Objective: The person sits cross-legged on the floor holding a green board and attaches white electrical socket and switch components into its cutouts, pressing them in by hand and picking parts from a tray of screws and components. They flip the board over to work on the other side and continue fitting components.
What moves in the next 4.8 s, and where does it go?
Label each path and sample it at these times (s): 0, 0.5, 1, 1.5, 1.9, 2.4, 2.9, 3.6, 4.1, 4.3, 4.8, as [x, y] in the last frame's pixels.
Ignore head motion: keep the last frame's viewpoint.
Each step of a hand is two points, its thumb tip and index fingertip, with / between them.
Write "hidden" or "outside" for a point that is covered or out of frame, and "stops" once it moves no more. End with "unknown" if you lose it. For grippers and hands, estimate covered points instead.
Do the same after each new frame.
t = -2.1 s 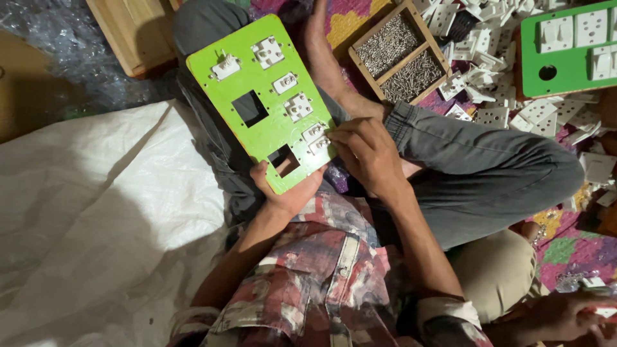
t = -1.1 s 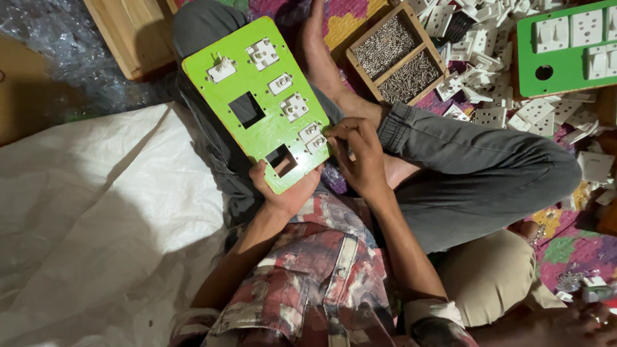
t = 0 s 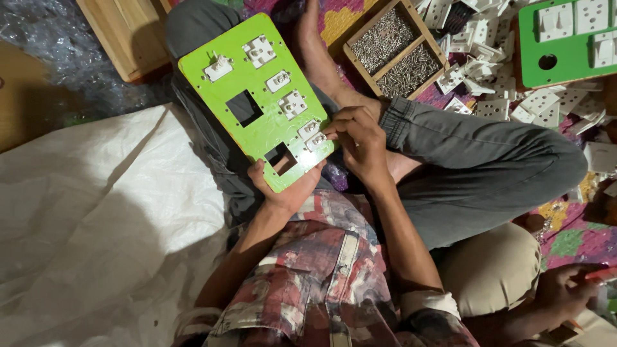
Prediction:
lime green switchboard panel: [257, 101] [255, 101] [257, 100] [257, 101] [257, 100] [264, 95] [270, 46] [270, 27] [268, 31] [267, 32] [276, 42]
left hand: [256, 162]/[301, 126] [254, 163]/[296, 127] [255, 161]/[299, 127] [255, 162]/[299, 127] [256, 161]/[299, 122] [260, 151]/[298, 115] [259, 91]/[309, 62] [266, 85]/[314, 63] [267, 88]/[312, 67] stops
right hand: [336, 133]/[330, 127] [329, 139]/[324, 127] [332, 133]/[330, 122] [331, 133]/[333, 112] [347, 121]/[350, 106] [401, 30]/[400, 12] [371, 20]/[378, 19] [375, 44]/[378, 38] [343, 67]/[344, 55] [340, 69]/[340, 53] [341, 70]/[342, 60]

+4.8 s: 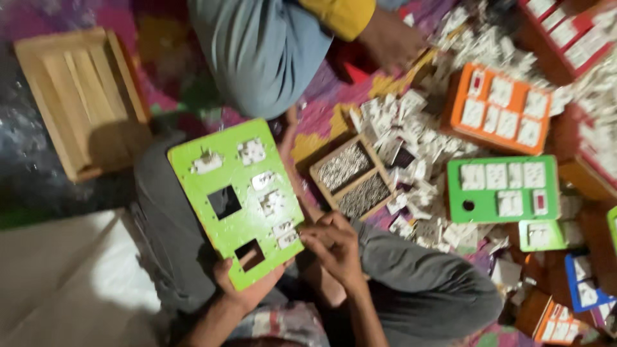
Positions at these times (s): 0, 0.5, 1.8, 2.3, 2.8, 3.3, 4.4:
lime green switchboard panel: [242, 202] [241, 213] stops
right hand: [303, 239]/[304, 229] [298, 249]/[302, 240] [298, 248]/[298, 244] [299, 248]/[300, 245] [305, 249]/[308, 247] [306, 253]/[308, 241] [299, 251]/[297, 241]

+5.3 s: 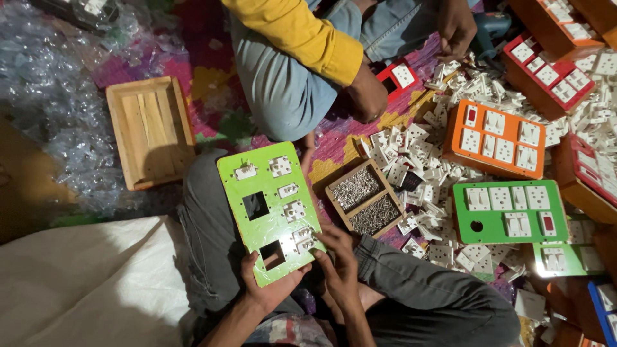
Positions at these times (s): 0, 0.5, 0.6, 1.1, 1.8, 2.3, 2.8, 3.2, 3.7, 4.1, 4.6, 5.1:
lime green switchboard panel: [271, 212] [272, 213] [271, 212] [275, 219] [271, 254] [272, 251] [272, 251] [272, 251] [272, 252] [272, 253] [277, 258] [273, 254]
left hand: [250, 252]/[295, 232] [250, 252]/[295, 231] [249, 252]/[295, 232] [252, 256]/[299, 238] [247, 291]/[295, 273] [250, 288]/[296, 270] [250, 290]/[297, 273] [251, 290]/[298, 273] [252, 290]/[295, 274] [255, 289]/[298, 273] [257, 296]/[303, 274] [255, 291]/[299, 273]
right hand: [316, 254]/[317, 241] [316, 254]/[316, 244] [315, 251]/[317, 251] [317, 256]/[316, 244] [315, 291]/[315, 276] [319, 288]/[325, 271] [318, 286]/[319, 274] [316, 292]/[316, 276] [320, 288]/[319, 278] [319, 280]/[321, 273] [332, 287]/[327, 284] [321, 279]/[326, 265]

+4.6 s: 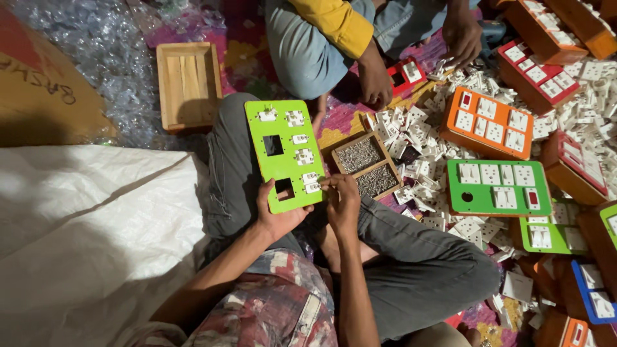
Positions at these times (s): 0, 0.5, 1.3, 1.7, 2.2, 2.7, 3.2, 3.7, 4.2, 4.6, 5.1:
lime green switchboard panel: [286, 155] [283, 153] [284, 154] [283, 153] [284, 154] [290, 156] [293, 159] [295, 158] [297, 159] [298, 159] [301, 163]
left hand: [267, 180]/[306, 177] [266, 178]/[302, 177] [266, 178]/[302, 177] [265, 178]/[300, 176] [274, 182]/[300, 180] [284, 184]/[294, 182] [285, 186]/[296, 187] [280, 182]/[295, 185] [278, 182]/[297, 184] [278, 182]/[299, 186] [283, 186]/[300, 190]
right hand: [329, 188]/[325, 182] [321, 188]/[326, 175] [326, 185]/[328, 185] [322, 188]/[326, 177] [320, 187]/[321, 180] [325, 190]/[325, 184] [328, 191]/[327, 189] [332, 195]/[327, 190] [331, 196]/[331, 189] [323, 199]/[332, 189] [326, 202]/[330, 198]

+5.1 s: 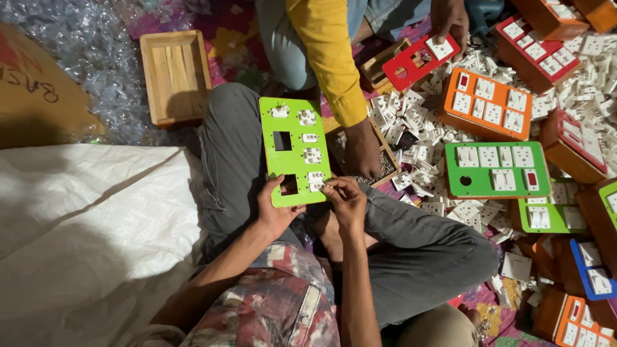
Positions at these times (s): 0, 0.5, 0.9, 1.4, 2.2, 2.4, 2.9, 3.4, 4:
lime green switchboard panel: [296, 151] [296, 152] [295, 153] [294, 154] [293, 147] [293, 146] [293, 143] [291, 144] [251, 152]
left hand: [279, 176]/[297, 179] [281, 175]/[300, 180] [278, 176]/[296, 181] [275, 177]/[296, 181] [274, 173]/[300, 179] [273, 172]/[300, 178] [278, 175]/[300, 173] [285, 180]/[307, 178] [257, 215]/[278, 186]
right hand: [324, 190]/[327, 185] [327, 188]/[327, 184] [325, 191]/[329, 186] [324, 194]/[325, 181] [329, 183]/[333, 177] [329, 182]/[332, 176] [331, 180]/[332, 176] [332, 183]/[333, 176] [305, 181]/[308, 178]

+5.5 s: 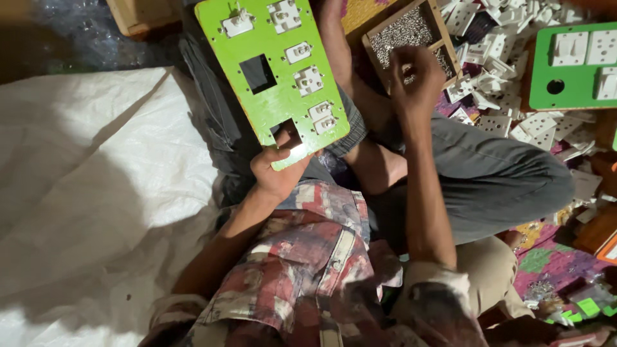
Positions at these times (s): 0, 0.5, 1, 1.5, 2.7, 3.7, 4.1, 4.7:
left hand: [281, 152]/[307, 117] [281, 154]/[308, 121] [282, 154]/[309, 122] [281, 152]/[306, 123] [274, 140]/[299, 121] [277, 146]/[310, 121] [273, 144]/[306, 121] [272, 142]/[303, 122]
right hand: [395, 55]/[397, 52] [349, 136]/[351, 127] [346, 130]/[347, 120] [342, 131]/[342, 121] [342, 141]/[343, 126] [340, 135]/[347, 126] [342, 131]/[345, 126] [356, 137]/[347, 126]

